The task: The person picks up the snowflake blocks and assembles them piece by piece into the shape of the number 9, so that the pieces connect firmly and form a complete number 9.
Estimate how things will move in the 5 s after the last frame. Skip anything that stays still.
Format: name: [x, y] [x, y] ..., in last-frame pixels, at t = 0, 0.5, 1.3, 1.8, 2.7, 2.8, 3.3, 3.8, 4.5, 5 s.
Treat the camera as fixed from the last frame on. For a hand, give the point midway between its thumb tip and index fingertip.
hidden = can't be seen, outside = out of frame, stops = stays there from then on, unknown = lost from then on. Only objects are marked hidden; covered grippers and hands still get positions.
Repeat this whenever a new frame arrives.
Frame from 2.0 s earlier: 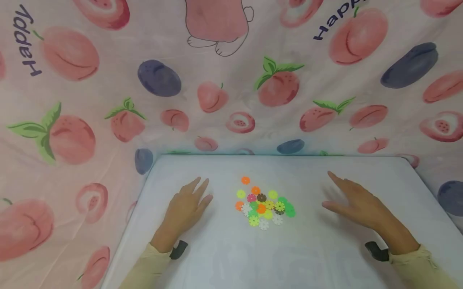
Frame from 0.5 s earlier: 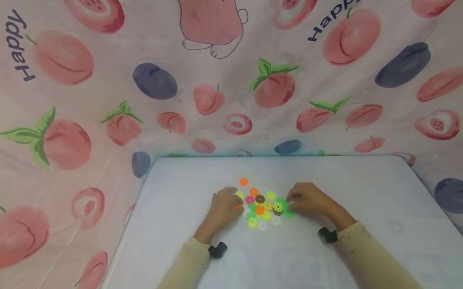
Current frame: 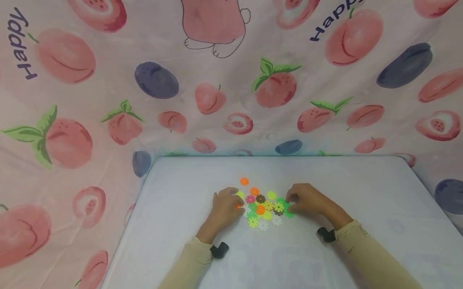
white snowflake block: [246, 209] [246, 209] [245, 210] [249, 205] [259, 203] stops
green snowflake block: [287, 206] [286, 206] [285, 203] [279, 200] [270, 200] [270, 199] [268, 202] [266, 202] stops
left hand: [244, 207] [244, 208] [242, 199] [248, 200] [256, 200] stops
right hand: [287, 207] [289, 206] [290, 200] [282, 198] [274, 200] [274, 200] [271, 202] stops

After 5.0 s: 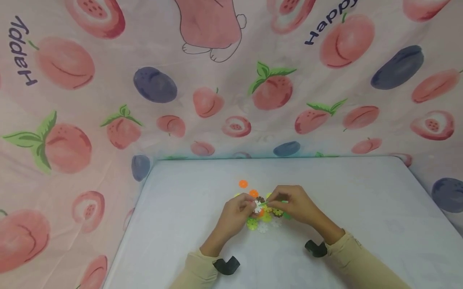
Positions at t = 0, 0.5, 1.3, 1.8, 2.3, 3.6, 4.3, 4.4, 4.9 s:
white snowflake block: [258, 206] [251, 205] [246, 208] [244, 210] [243, 210] [251, 212] stops
green snowflake block: [263, 203] [256, 203] [251, 207] hidden hidden hidden hidden hidden hidden
green snowflake block: [287, 216] [287, 216] [287, 216] [287, 213] [284, 209] [267, 209] [267, 206] stops
left hand: [257, 204] [250, 203] [244, 205] [242, 207] [241, 207] [252, 209] stops
right hand: [269, 204] [281, 201] [290, 209] [289, 214] [287, 208] [270, 208] [268, 205] stops

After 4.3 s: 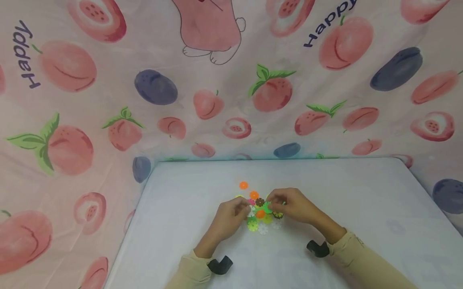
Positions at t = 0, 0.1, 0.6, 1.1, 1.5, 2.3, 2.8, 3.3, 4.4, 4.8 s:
white snowflake block: [252, 212] [252, 212] [251, 212] [252, 212] [252, 215] [251, 220] stops
green snowflake block: [267, 207] [267, 208] [264, 206] [262, 206] [261, 208] [258, 205] [253, 205] stops
right hand: [269, 206] [268, 206] [267, 206] [266, 205] [265, 204] [268, 196] [276, 195] [281, 201] stops

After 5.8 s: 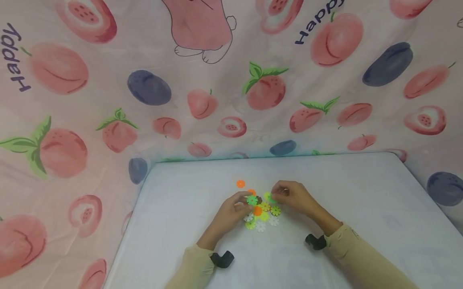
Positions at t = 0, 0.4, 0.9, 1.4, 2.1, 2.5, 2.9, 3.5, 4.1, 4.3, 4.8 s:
green snowflake block: [271, 200] [264, 199] [260, 200] [260, 199] [259, 199] [258, 198] [256, 198] [249, 200] [245, 200] stops
left hand: [255, 200] [256, 199] [254, 200] [254, 199] [255, 199] [254, 199] [251, 201] [248, 201] [243, 199] stops
right hand: [272, 196] [268, 198] [264, 200] [264, 197] [263, 200] [261, 198] [259, 198] [268, 197] [275, 208] stops

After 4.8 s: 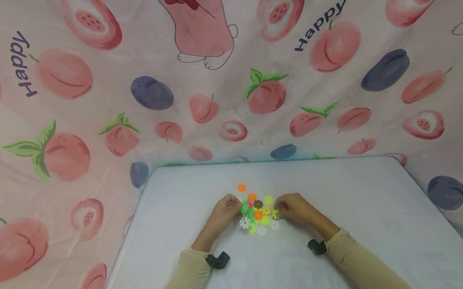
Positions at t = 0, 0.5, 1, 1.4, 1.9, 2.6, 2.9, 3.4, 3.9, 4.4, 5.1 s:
white snowflake block: [245, 223] [244, 224] [243, 225] [242, 227] [243, 228] [247, 230] [246, 228] [245, 228] [244, 228] [245, 228] [250, 232]
green snowflake block: [245, 215] [246, 216] [246, 217] [245, 219] [247, 221] [250, 222] [249, 221] [248, 221] [247, 221] [248, 221] [249, 224]
green snowflake block: [246, 209] [246, 210] [248, 212] [248, 213] [249, 215] [251, 216] [251, 215] [250, 215] [250, 213] [250, 214] [250, 218]
green snowflake block: [245, 204] [246, 206] [250, 206] [251, 208] stops
yellow snowflake block: [275, 214] [275, 210] [269, 205] [263, 204] [260, 203] [261, 205] [260, 205] [259, 205] [260, 204] [258, 204] [255, 202]
left hand: [243, 203] [243, 205] [245, 206] [246, 207] [248, 208] [251, 209] [251, 209] [250, 208] [249, 208] [249, 208] [252, 204]
right hand: [277, 212] [279, 209] [271, 201] [264, 200] stops

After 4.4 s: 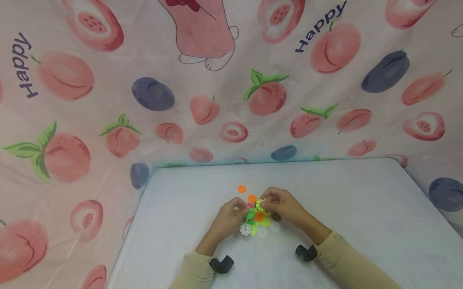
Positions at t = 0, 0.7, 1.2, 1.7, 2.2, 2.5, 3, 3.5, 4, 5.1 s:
white snowflake block: [245, 230] [250, 234] [253, 235] [253, 236] [253, 238] [255, 238] [256, 239] [257, 240] [254, 242] [259, 242]
green snowflake block: [248, 222] [250, 226] [251, 227] [250, 228] [251, 230] [251, 230] [252, 231] [253, 232] [252, 234] [256, 234]
green snowflake block: [250, 216] [250, 219] [250, 221] [250, 223] [249, 226] stops
brown snowflake block: [276, 217] [276, 217] [276, 217] [276, 216] [276, 216] [273, 212] [263, 205] [261, 206] stops
right hand: [261, 202] [261, 201] [273, 206] [277, 215] [279, 215] [275, 210] [268, 205] [264, 206] stops

